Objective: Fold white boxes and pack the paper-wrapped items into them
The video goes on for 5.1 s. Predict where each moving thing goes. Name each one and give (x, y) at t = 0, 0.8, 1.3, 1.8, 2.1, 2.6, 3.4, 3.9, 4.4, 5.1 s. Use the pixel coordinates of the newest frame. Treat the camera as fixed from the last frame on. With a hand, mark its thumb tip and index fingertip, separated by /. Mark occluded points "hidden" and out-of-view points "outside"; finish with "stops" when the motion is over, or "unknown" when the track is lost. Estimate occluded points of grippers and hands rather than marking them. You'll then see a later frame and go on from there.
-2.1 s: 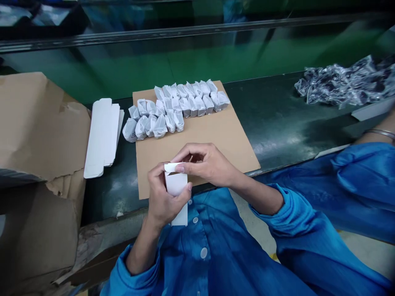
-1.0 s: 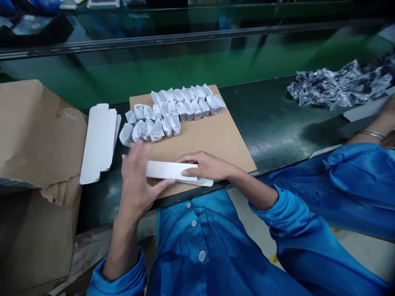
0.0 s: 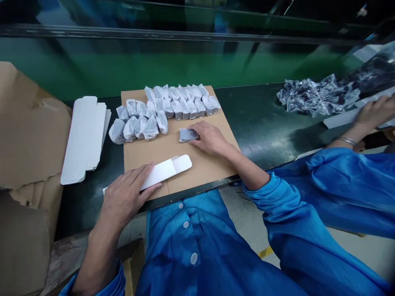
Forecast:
white cardboard box: (151, 176) (158, 182) (200, 154) (336, 127) stops
white cardboard box: (80, 139) (80, 139) (80, 139) (84, 130) (151, 140) (162, 184) (173, 178) (175, 166) (166, 187) (167, 194)
paper-wrapped item: (188, 135) (188, 172) hidden hidden hidden hidden hidden hidden hidden hidden
left hand: (159, 183)/(156, 162) (163, 185)/(162, 164) (148, 166)/(122, 141) (90, 153)/(90, 150) (166, 195)/(150, 180) (140, 185)/(144, 180) (146, 178)/(146, 176) (129, 176)/(124, 159) (180, 178)/(155, 153) (178, 184)/(166, 167)
right hand: (191, 141)/(188, 129) (192, 169)/(182, 152) (221, 135)/(218, 118) (202, 144)/(197, 133) (152, 159)/(150, 149) (182, 190)/(172, 162) (188, 182)/(178, 164) (195, 167)/(192, 151) (173, 186)/(166, 163) (166, 173)/(167, 162)

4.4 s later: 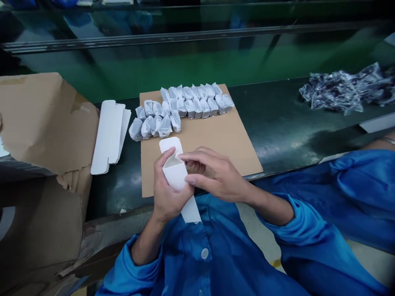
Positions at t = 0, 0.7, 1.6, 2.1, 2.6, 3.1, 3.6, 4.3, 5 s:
white cardboard box: (179, 181) (181, 186) (175, 185) (175, 192) (162, 173) (182, 171) (170, 170) (173, 176) (190, 165)
paper-wrapped item: (176, 121) (176, 121) (176, 121) (176, 121) (176, 121) (176, 122) (192, 132) (202, 167) hidden
left hand: (192, 174)/(170, 150) (190, 180)/(179, 163) (188, 184)/(162, 170) (188, 188)/(164, 171) (157, 165)/(136, 154) (177, 180)/(178, 164) (169, 181)/(168, 165) (167, 185)/(163, 169) (187, 180)/(182, 159)
right hand: (186, 181)/(180, 159) (180, 168)/(181, 159) (180, 165)/(174, 163) (184, 178)/(175, 172) (180, 195)/(173, 160) (176, 125)/(184, 123) (202, 138)/(197, 129) (208, 170)/(196, 160) (213, 155)/(206, 141)

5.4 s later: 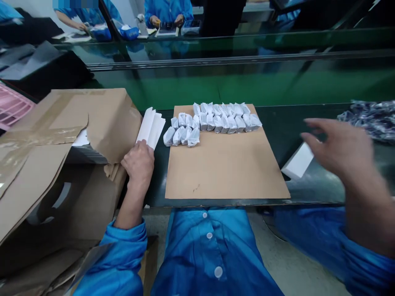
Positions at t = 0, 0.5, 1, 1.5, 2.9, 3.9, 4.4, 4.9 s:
white cardboard box: (147, 130) (197, 148) (205, 189) (210, 186) (203, 194) (206, 197) (204, 201) (183, 183)
left hand: (147, 146)/(147, 143) (201, 197)/(194, 180) (187, 188)/(190, 183) (195, 187)/(192, 180) (211, 194)/(200, 174) (214, 197)/(199, 165) (211, 197)/(202, 165) (171, 158)/(165, 155)
right hand: (297, 130)/(301, 123) (196, 165)/(195, 161) (214, 200)/(209, 172) (222, 194)/(219, 174) (215, 196)/(205, 183) (210, 191)/(200, 182) (209, 193)/(198, 182) (191, 142)/(196, 131)

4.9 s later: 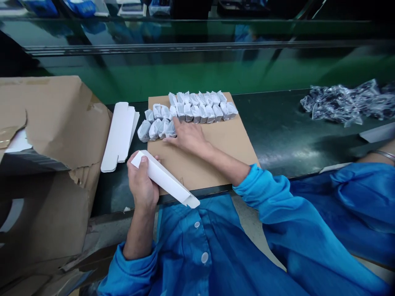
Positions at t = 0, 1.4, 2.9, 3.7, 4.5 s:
white cardboard box: (164, 178) (181, 175) (186, 182) (184, 178) (250, 153)
paper-wrapped item: (171, 129) (211, 168) (211, 178) hidden hidden
left hand: (147, 155)/(142, 152) (173, 187)/(180, 170) (181, 194)/(188, 176) (179, 188)/(182, 177) (152, 158)/(138, 139)
right hand: (170, 135)/(174, 123) (214, 178)/(215, 166) (210, 176)/(207, 154) (207, 194)/(202, 151) (268, 134)/(266, 120)

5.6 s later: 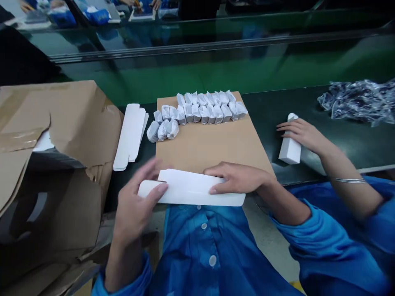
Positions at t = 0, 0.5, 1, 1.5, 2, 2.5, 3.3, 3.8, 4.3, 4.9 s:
white cardboard box: (191, 188) (197, 189) (197, 180) (198, 181) (207, 158) (188, 186) (191, 195) (178, 190) (187, 182) (194, 186)
left hand: (165, 185)/(150, 165) (175, 190)/(175, 182) (173, 178)/(175, 177) (178, 182)/(179, 181) (167, 175)/(163, 160) (202, 181)/(182, 155) (203, 189)/(187, 167) (193, 186)/(175, 162) (201, 189)/(179, 160) (204, 194)/(190, 166)
right hand: (206, 192)/(205, 188) (210, 197)/(200, 171) (211, 184)/(204, 167) (212, 183)/(205, 166) (222, 169)/(224, 154) (197, 189)/(192, 165) (192, 172)/(191, 165) (188, 185)/(185, 161) (199, 169)/(199, 152) (201, 167)/(200, 162)

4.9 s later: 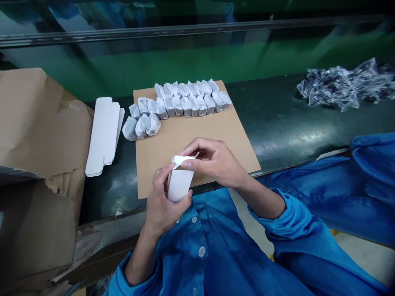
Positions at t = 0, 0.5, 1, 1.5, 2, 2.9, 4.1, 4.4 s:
white cardboard box: (180, 183) (178, 183) (180, 185) (182, 184) (180, 184) (159, 183) (167, 191) (171, 187)
paper-wrapped item: (152, 125) (152, 125) (152, 125) (152, 125) (152, 125) (162, 125) (196, 177) hidden
left hand: (189, 190)/(171, 164) (188, 192)/(171, 167) (188, 194)/(175, 168) (190, 190)/(170, 160) (188, 190)/(163, 160) (143, 164)/(116, 154) (168, 198)/(168, 178) (179, 194)/(178, 175)
right hand: (179, 165)/(180, 158) (186, 171)/(180, 160) (185, 169)/(184, 162) (185, 170)/(186, 170) (184, 180)/(178, 171) (164, 132)/(161, 127) (204, 184)/(188, 168) (195, 183)/(184, 163)

